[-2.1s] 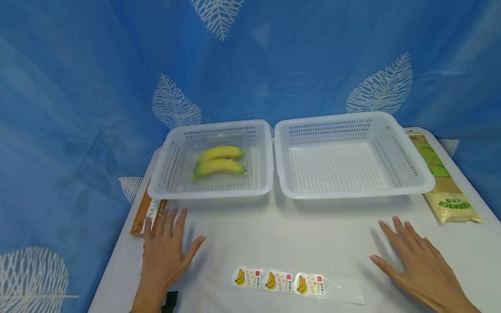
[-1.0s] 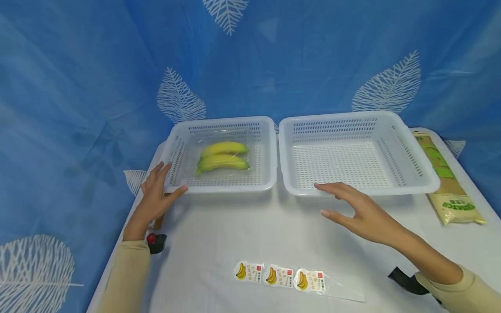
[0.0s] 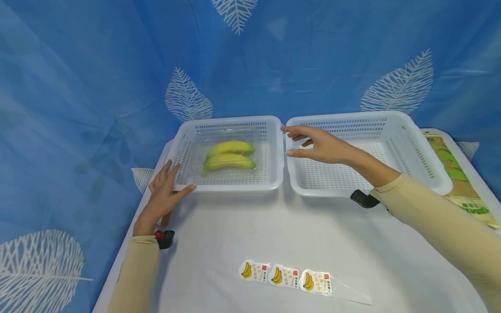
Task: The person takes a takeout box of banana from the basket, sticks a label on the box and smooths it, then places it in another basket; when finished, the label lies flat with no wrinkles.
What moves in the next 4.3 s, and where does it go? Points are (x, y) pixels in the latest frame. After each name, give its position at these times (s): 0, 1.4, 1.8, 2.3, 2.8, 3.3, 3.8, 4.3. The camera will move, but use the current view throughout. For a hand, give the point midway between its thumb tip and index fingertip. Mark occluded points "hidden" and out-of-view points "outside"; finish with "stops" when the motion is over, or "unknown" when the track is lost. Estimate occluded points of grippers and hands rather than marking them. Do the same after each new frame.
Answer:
clear plastic box of bananas: (230, 155) (230, 155) (228, 155) (228, 155) (227, 154) (232, 144) (239, 140) (244, 142)
right hand: (287, 142) (246, 140) (244, 142) (244, 141) (245, 140) (255, 129) (265, 125) (276, 128)

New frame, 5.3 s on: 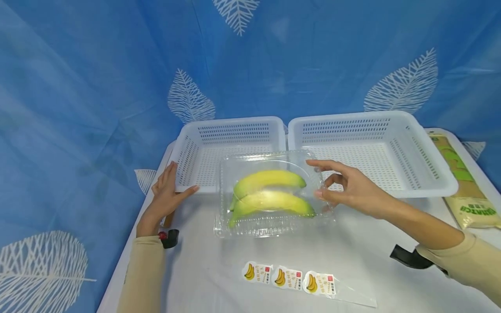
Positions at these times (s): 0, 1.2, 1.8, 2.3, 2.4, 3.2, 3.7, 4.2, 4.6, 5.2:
clear plastic box of bananas: (272, 191) (288, 235) (288, 232) (287, 231) stops
right hand: (314, 180) (326, 230) (326, 226) (323, 225) (322, 225) (325, 223) (345, 242) (351, 273) (354, 301) (361, 312)

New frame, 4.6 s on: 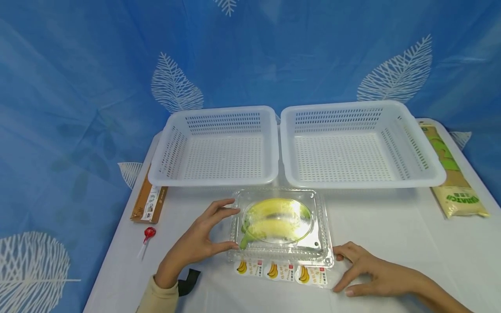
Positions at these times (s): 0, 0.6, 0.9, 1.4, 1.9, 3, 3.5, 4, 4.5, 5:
banana label sticker: (312, 275) (311, 276) (312, 279) (311, 284) (308, 286) (311, 283) (285, 235) (286, 229) (284, 225) (281, 223)
backing strip with banana stickers: (297, 274) (297, 274) (298, 278) (297, 283) (294, 284) (295, 284) (268, 240) (268, 234) (266, 231) (264, 229)
right hand: (345, 292) (351, 303) (348, 301) (338, 291) (340, 291) (350, 278) (321, 237) (321, 232) stops

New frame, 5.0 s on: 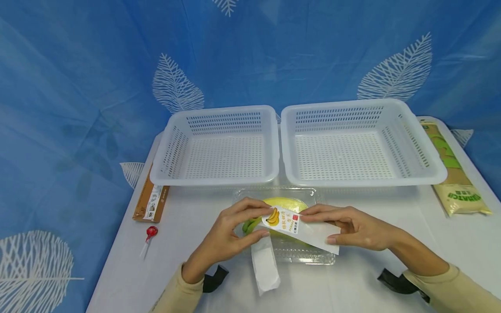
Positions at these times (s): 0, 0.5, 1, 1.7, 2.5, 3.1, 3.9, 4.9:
banana label sticker: (282, 221) (281, 222) (283, 219) (258, 205) (266, 219) (272, 221) (279, 222) (280, 220)
backing strip with banana stickers: (265, 227) (266, 230) (272, 231) (302, 266) (313, 275) stops
left hand: (272, 224) (276, 230) (273, 228) (248, 213) (257, 221) (268, 224) (277, 227) (276, 228)
right hand: (318, 231) (317, 230) (319, 231) (349, 263) (358, 270) (356, 244) (301, 247) (295, 252)

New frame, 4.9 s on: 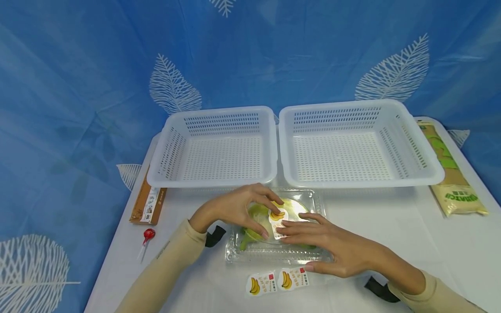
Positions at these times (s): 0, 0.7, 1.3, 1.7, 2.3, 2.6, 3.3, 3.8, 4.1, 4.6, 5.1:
left hand: (275, 230) (276, 230) (274, 228) (274, 229) (236, 221) (229, 225) (238, 237) (240, 243) (239, 247) (237, 249) (232, 249)
right hand: (294, 254) (295, 254) (295, 253) (298, 253) (373, 196) (406, 172) (414, 166) stops

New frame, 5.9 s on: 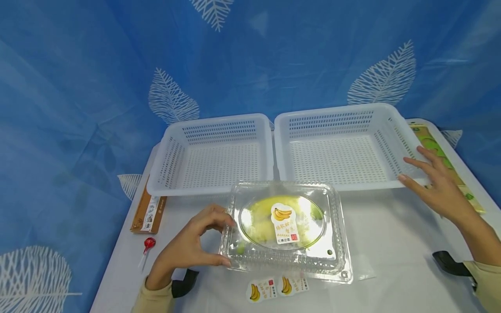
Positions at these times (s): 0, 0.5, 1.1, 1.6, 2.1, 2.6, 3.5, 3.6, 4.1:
clear plastic box of bananas: (282, 223) (286, 205) (306, 165) (321, 144) (332, 139) (341, 144) (343, 150) stops
banana label sticker: (285, 223) (289, 204) (308, 160) (322, 135) (336, 129) (346, 133) (351, 141) (352, 142) (351, 146)
left hand: (234, 245) (237, 225) (258, 179) (280, 155) (300, 146) (313, 151) (321, 154) (322, 154) (321, 161)

